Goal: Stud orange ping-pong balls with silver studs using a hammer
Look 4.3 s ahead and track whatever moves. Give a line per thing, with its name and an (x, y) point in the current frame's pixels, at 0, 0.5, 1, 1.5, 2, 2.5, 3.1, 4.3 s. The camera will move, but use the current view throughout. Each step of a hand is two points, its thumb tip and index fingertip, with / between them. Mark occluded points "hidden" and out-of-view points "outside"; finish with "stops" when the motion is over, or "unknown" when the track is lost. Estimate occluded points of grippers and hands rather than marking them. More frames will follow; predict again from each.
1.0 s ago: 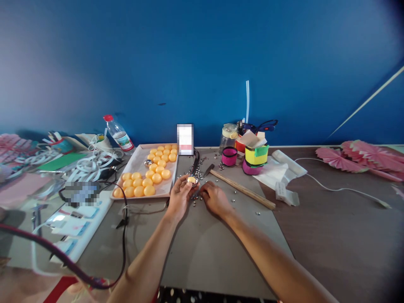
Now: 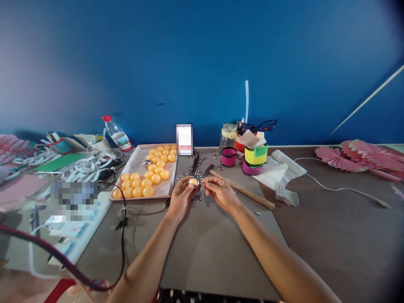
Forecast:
right hand: (205, 184)/(205, 182) (203, 185)/(204, 186) (203, 186)/(205, 187) (204, 186)/(207, 187) (202, 187)/(203, 188) (202, 187)/(202, 189) (202, 187)/(202, 190) (204, 194)/(199, 194)

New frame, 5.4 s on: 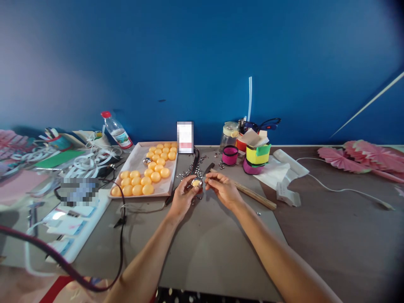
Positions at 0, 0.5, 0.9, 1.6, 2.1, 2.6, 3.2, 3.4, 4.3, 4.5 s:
left hand: (199, 186)/(196, 177) (201, 188)/(197, 178) (201, 189)/(197, 179) (201, 191)/(199, 181) (199, 188)/(196, 178) (191, 183)/(188, 174) (194, 184)/(191, 175) (196, 185)/(193, 177) stops
right hand: (208, 181)/(208, 178) (207, 183)/(209, 181) (206, 184)/(208, 183) (203, 187)/(205, 187) (205, 182)/(207, 184) (197, 195)/(196, 197) (203, 195)/(200, 198) (207, 190)/(204, 191) (207, 184)/(209, 184) (206, 185)/(208, 186)

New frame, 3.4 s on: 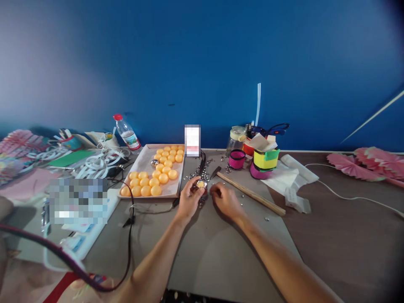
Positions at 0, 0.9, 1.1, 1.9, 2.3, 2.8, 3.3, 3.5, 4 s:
right hand: (214, 193)/(211, 194) (215, 187)/(216, 187) (214, 188)/(215, 188) (211, 188)/(212, 190) (210, 188)/(211, 189) (210, 189)/(213, 190) (209, 189)/(212, 191) (212, 185)/(213, 188) (201, 201)/(199, 201)

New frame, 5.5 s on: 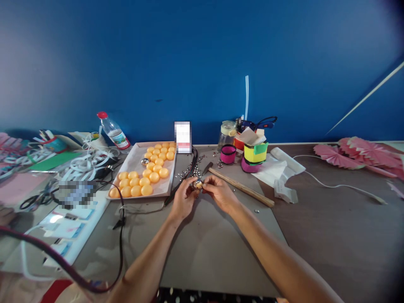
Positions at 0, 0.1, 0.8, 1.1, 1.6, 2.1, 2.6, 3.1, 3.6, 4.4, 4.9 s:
partly studded orange ping-pong ball: (198, 185) (198, 185) (185, 176) (186, 177) (192, 181) (196, 182) (197, 184) (197, 185) (196, 182) (189, 179) (192, 180)
left hand: (199, 191)/(198, 180) (198, 191)/(198, 180) (187, 181)/(183, 172) (189, 182)/(185, 173) (194, 185)/(191, 176) (198, 187)/(194, 177) (199, 189)/(197, 179) (199, 191)/(199, 181) (197, 188)/(195, 178) (192, 183)/(188, 174) (195, 184)/(191, 176)
right hand: (202, 186)/(206, 185) (202, 186)/(207, 185) (201, 192)/(197, 192) (199, 197)/(196, 198) (206, 184)/(207, 184) (202, 185)/(202, 185) (201, 187)/(201, 189) (201, 188)/(203, 189) (204, 182)/(204, 182) (197, 194)/(194, 198) (212, 185)/(214, 184)

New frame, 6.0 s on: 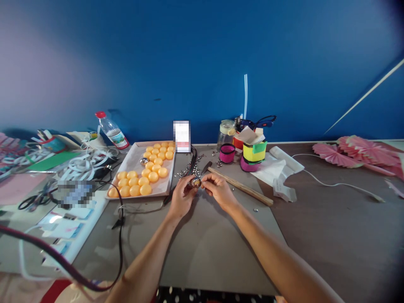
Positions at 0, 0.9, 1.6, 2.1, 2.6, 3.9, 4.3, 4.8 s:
partly studded orange ping-pong ball: (196, 183) (199, 186) (188, 179) (184, 179) stops
wooden-handled hammer: (237, 183) (237, 183) (237, 184) (222, 175) (216, 183) (215, 183) (215, 183) (219, 182)
left hand: (197, 188)/(196, 177) (197, 191)/(201, 181) (190, 183)/(187, 172) (182, 178)/(184, 173) (177, 176)/(181, 175) (179, 178)/(179, 169) (183, 178)/(180, 171) (183, 178)/(180, 171)
right hand: (202, 183)/(203, 182) (200, 187)/(206, 188) (223, 178)/(221, 174) (218, 174)/(215, 169) (211, 183)/(206, 178) (211, 182)/(206, 179) (211, 181)/(206, 179) (213, 180)/(208, 177)

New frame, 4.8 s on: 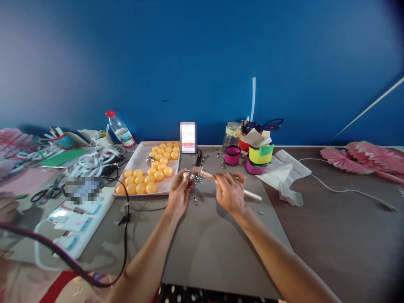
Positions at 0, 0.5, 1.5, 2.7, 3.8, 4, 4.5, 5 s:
partly studded orange ping-pong ball: (189, 176) (189, 176) (188, 179) (195, 180) (199, 182) (200, 183) stops
wooden-handled hammer: (225, 183) (235, 179) (241, 185) stops
left hand: (189, 177)/(186, 171) (189, 178)/(187, 170) (191, 178)/(189, 173) (200, 184)/(195, 175) (204, 189)/(199, 177) (203, 190)/(200, 178) stops
right hand: (219, 180)/(214, 177) (226, 174)/(223, 170) (216, 181)/(209, 175) (212, 179)/(213, 180) (205, 184)/(206, 186) (205, 185)/(206, 187) stops

